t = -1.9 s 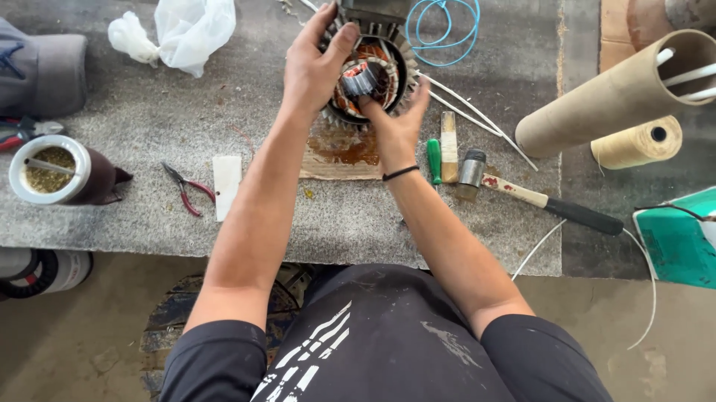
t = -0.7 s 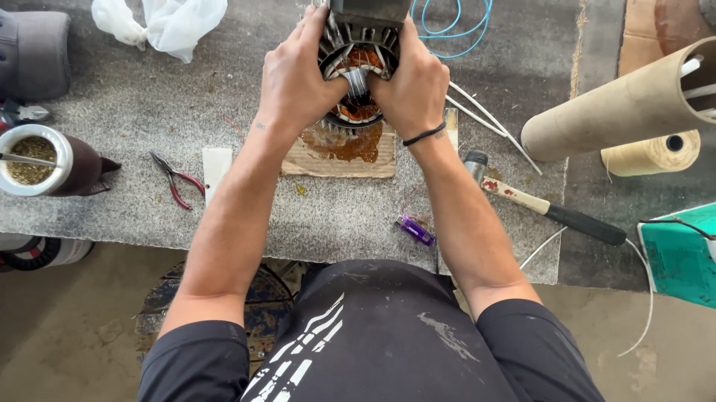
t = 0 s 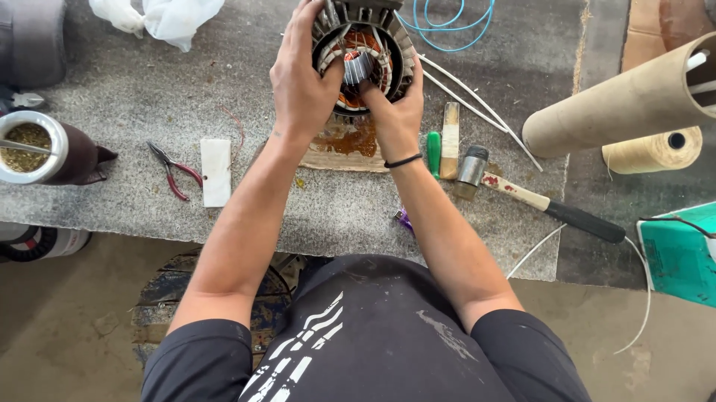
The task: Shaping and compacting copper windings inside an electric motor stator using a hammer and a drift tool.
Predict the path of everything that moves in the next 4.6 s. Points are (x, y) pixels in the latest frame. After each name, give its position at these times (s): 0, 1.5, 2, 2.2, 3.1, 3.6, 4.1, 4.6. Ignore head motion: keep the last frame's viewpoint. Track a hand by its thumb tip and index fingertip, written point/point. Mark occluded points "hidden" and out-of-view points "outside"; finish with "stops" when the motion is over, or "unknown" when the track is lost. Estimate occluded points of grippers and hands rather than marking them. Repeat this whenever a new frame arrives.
finned electric motor stator with copper windings: (360, 54) (354, 58) (352, 56) (349, 55) (316, 86) (309, 79) (307, 80) (312, 88)
stained cardboard piece: (341, 140) (341, 140) (341, 140) (341, 140) (341, 110) (334, 118) stops
left hand: (333, 59)/outside (317, 32)/(318, 2) (329, 69)/outside (320, 72)/outside (236, 44)/(241, 35) (215, 13)/(232, 14) (209, 22)/(216, 11) (214, 35)/(209, 15)
right hand: (363, 87)/(410, 51) (363, 93)/(416, 60) (361, 89)/(414, 55) (413, 70)/(415, 50) (337, 162)/(355, 97) (317, 189)/(320, 139) (330, 166)/(324, 136) (331, 151)/(328, 146)

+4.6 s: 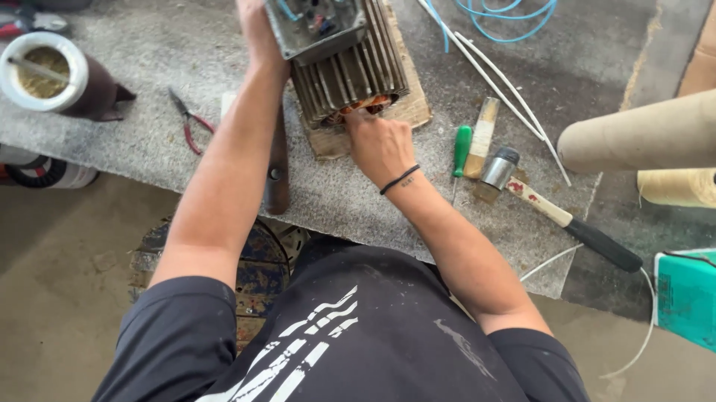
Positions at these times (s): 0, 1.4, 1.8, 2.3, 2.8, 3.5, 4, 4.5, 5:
finned electric motor stator with copper windings: (345, 56) (324, 5) (322, 2) (330, 2) (328, 9) (331, 29) (347, 18) (345, 58) (369, 122)
left hand: outside outside (318, 28)/outside (330, 27)/outside outside outside (313, 70)/outside (298, 71)/(291, 6) (312, 162)/(306, 117)
right hand: (353, 127)/(351, 121) outside outside outside outside outside/(360, 3) (419, 36)/outside (430, 68)/(392, 15) (411, 63)/(362, 78)

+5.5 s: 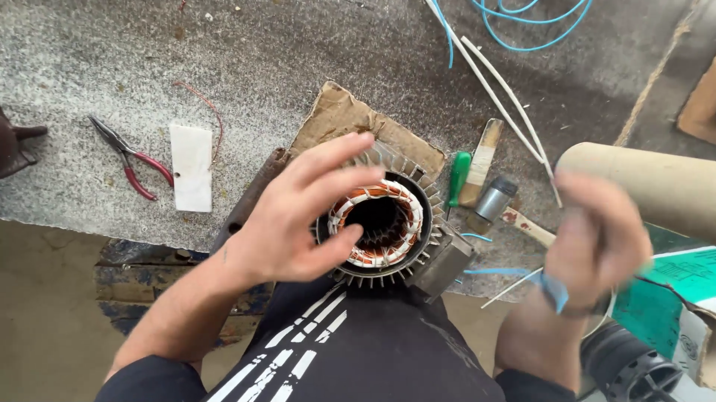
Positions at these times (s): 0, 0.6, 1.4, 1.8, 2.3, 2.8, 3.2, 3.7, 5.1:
finned electric motor stator with copper windings: (380, 221) (376, 208) (376, 207) (378, 212) (379, 221) (383, 231) (379, 219) (367, 231) (392, 222)
left hand: (351, 226)/(379, 178) (354, 269)/(363, 225) (336, 249)/(355, 228) (339, 283)/(355, 233) (339, 289)/(358, 242) (380, 207)/(411, 167) (390, 192)/(413, 148) (337, 163)/(357, 135) (338, 224)/(341, 187)
right hand: (562, 205)/(546, 196) (362, 278)/(379, 234) (341, 264)/(362, 235) (348, 263)/(367, 239) (340, 273)/(370, 252) (416, 338)/(436, 271) (537, 310)/(526, 305) (436, 271)/(431, 232) (408, 300)/(464, 229)

